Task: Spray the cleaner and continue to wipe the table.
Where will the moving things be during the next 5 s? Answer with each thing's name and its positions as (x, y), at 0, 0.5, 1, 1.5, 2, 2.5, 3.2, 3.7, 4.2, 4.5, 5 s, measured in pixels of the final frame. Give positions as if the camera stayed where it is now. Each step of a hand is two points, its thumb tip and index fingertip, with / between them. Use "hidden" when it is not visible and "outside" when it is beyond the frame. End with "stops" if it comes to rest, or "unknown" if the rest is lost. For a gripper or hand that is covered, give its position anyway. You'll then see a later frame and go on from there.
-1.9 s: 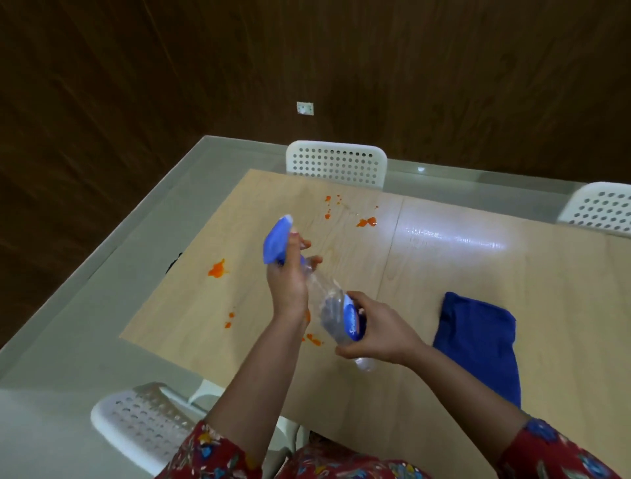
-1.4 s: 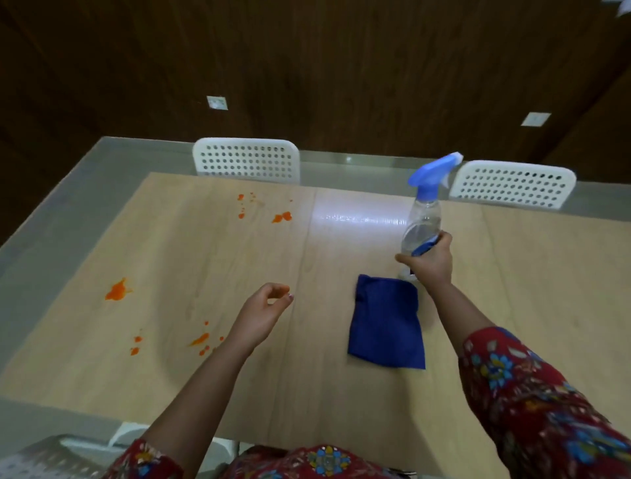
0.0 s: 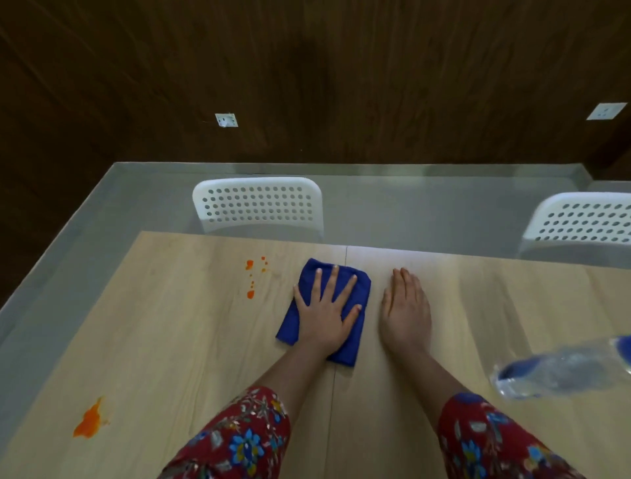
blue cleaning rag: (326, 310) (325, 265) (326, 303) (324, 311) (330, 276) (163, 267) (185, 246) (114, 296) (165, 285) (135, 273) (136, 261)
left hand: (357, 303)/(351, 271) (344, 255)/(339, 233) (348, 298)/(349, 271) (345, 310)/(350, 280) (352, 271)/(349, 246) (182, 252)/(168, 240) (205, 230)/(198, 221) (137, 278)/(126, 263) (191, 278)/(197, 256) (159, 257)/(154, 240) (158, 247)/(154, 233)
right hand: (392, 290)/(400, 270) (388, 289)/(398, 270) (389, 289)/(396, 270) (389, 290)/(396, 270) (388, 292)/(396, 271) (304, 265)/(316, 242) (295, 273)/(300, 249) stops

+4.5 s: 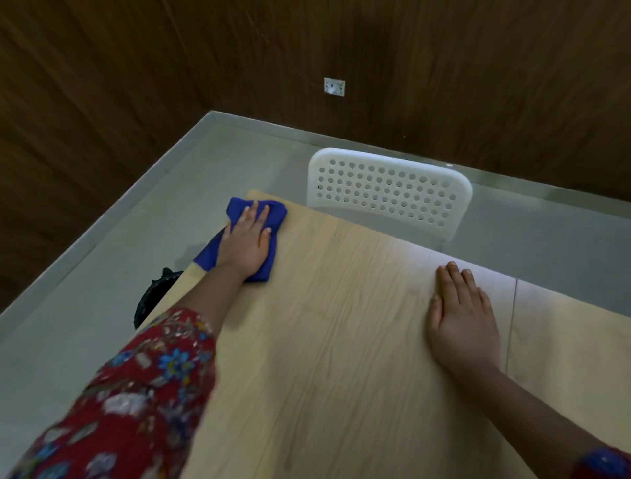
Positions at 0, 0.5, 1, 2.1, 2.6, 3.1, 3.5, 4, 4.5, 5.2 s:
blue cleaning rag: (245, 240) (245, 225) (248, 216) (423, 279) (440, 327) (325, 311) (252, 287) (156, 327) (148, 385) (222, 336)
left hand: (267, 227)/(264, 205) (267, 214)/(264, 195) (271, 204)/(262, 186) (457, 275)/(448, 244) (483, 329)/(476, 291) (355, 302)/(348, 270) (278, 280)/(280, 253) (179, 310)/(185, 282) (176, 367)/(183, 330) (246, 328)/(245, 294)
right hand: (439, 299)/(444, 269) (439, 299)/(445, 268) (439, 299)/(445, 268) (573, 351)/(581, 321) (588, 353)/(593, 323) (470, 349)/(461, 314) (384, 341)/(394, 308) (384, 339)/(394, 308) (382, 340)/(390, 309) (381, 343)/(389, 309)

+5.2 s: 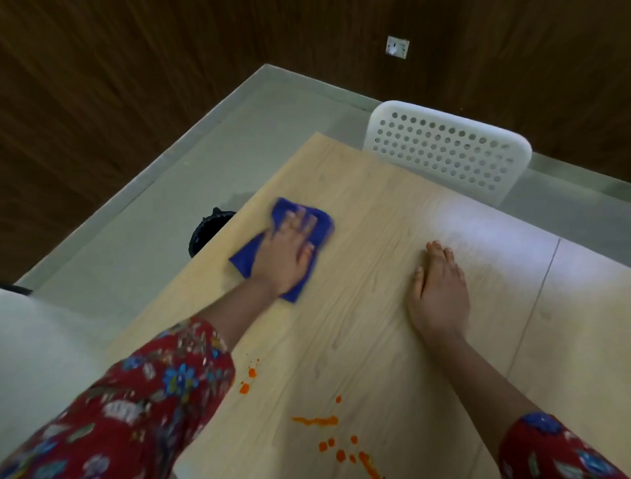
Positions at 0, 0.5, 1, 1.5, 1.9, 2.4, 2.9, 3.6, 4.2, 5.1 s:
blue cleaning rag: (285, 248) (332, 253) (447, 262) (453, 315) (402, 331) (361, 321) (213, 266) (234, 375) (273, 380) (437, 456)
left hand: (306, 244)/(307, 217) (358, 251)/(358, 223) (479, 267)/(480, 239) (487, 321)/(489, 285) (435, 335)/(437, 298) (392, 330)/(405, 297) (238, 259)/(241, 235) (261, 381)/(275, 345) (303, 379)/(304, 337) outside/(495, 452)
right hand: (423, 269)/(434, 244) (530, 335)/(521, 311) (575, 365)/(580, 334) (625, 373)/outside (555, 359)/(576, 329) (436, 317)/(444, 293) (388, 316)/(402, 292) (388, 316)/(400, 292) (506, 456)/(507, 417) outside/(600, 449)

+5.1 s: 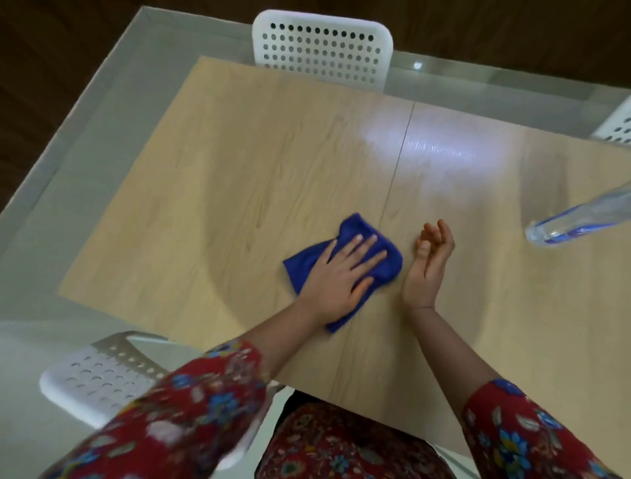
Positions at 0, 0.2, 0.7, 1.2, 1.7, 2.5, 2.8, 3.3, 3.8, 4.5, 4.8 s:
blue cleaning rag: (344, 271) (281, 275) (296, 328) (273, 316) (292, 303) (197, 302) (96, 274) (135, 290) (101, 288) (82, 273) (88, 265)
left hand: (367, 280)/(380, 254) (302, 277)/(316, 252) (319, 340)/(332, 307) (304, 314)/(302, 281) (320, 307)/(326, 275) (224, 294)/(220, 264) (118, 259)/(113, 237) (167, 287)/(158, 256) (119, 277)/(118, 252) (74, 255)/(71, 237) (106, 241)/(99, 219)
right hand: (426, 242)/(437, 225) (430, 239)/(439, 222) (406, 252)/(408, 228) (392, 262)/(389, 239) (400, 257)/(401, 234) (319, 267)/(322, 244) (258, 253)/(262, 228) (259, 254)/(263, 229) (256, 257)/(261, 229) stops

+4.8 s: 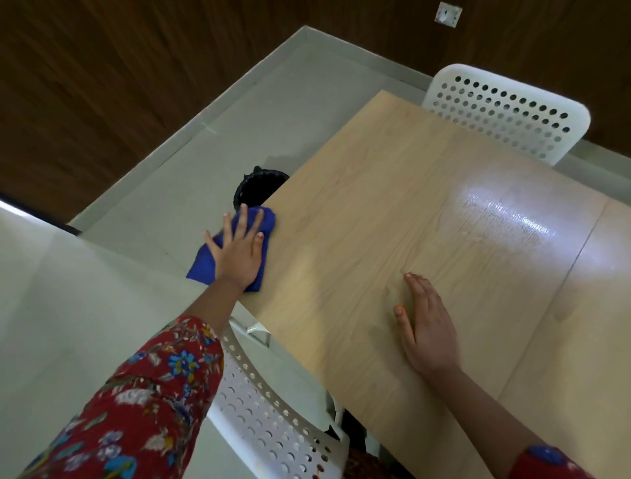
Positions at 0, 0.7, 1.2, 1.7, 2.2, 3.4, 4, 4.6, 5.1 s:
blue cleaning rag: (235, 249) (262, 278) (338, 339) (395, 378) (461, 298) (370, 121) (304, 197) (353, 231) (468, 345)
left hand: (257, 233)/(257, 211) (286, 276)/(288, 249) (361, 347)/(368, 315) (416, 399)/(434, 368) (499, 313)/(498, 275) (398, 113)/(388, 98) (330, 185)/(316, 165) (381, 235)/(379, 208) (493, 377)/(511, 341)
right hand: (398, 305)/(406, 275) (401, 305)/(409, 276) (466, 317)/(454, 298) (564, 370)/(539, 348) (603, 324)/(582, 306) (482, 202)/(489, 189) (487, 201)/(490, 191) (542, 263)/(528, 253) (603, 367)/(594, 350)

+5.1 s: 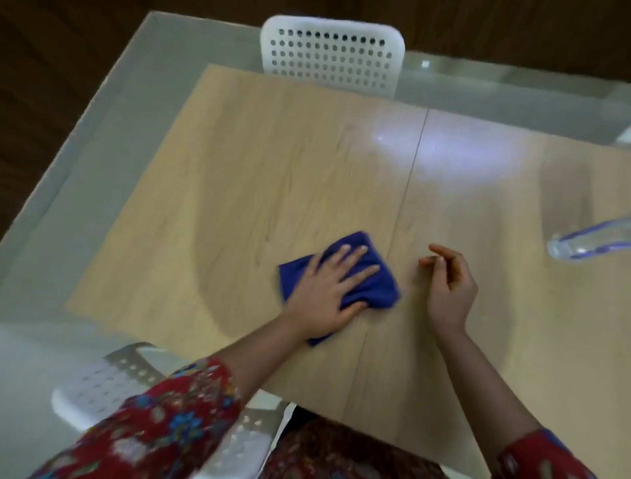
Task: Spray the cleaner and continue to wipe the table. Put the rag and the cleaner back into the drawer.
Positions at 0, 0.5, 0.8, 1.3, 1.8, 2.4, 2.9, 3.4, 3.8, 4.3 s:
blue cleaning rag: (338, 284) (340, 223) (390, 311) (366, 382) (273, 364) (459, 473) outside outside outside outside
left hand: (364, 303)/(371, 266) (371, 223)/(357, 192) (429, 319)/(419, 278) (373, 375)/(337, 334) (273, 338)/(264, 336) (401, 410)/(395, 415) outside/(557, 463) outside (566, 464)/outside outside
right hand: (439, 259)/(430, 248) (464, 300)/(453, 289) (491, 332)/(478, 320) (495, 384)/(479, 373) (470, 418)/(457, 409) (538, 474)/(506, 431) outside outside outside outside

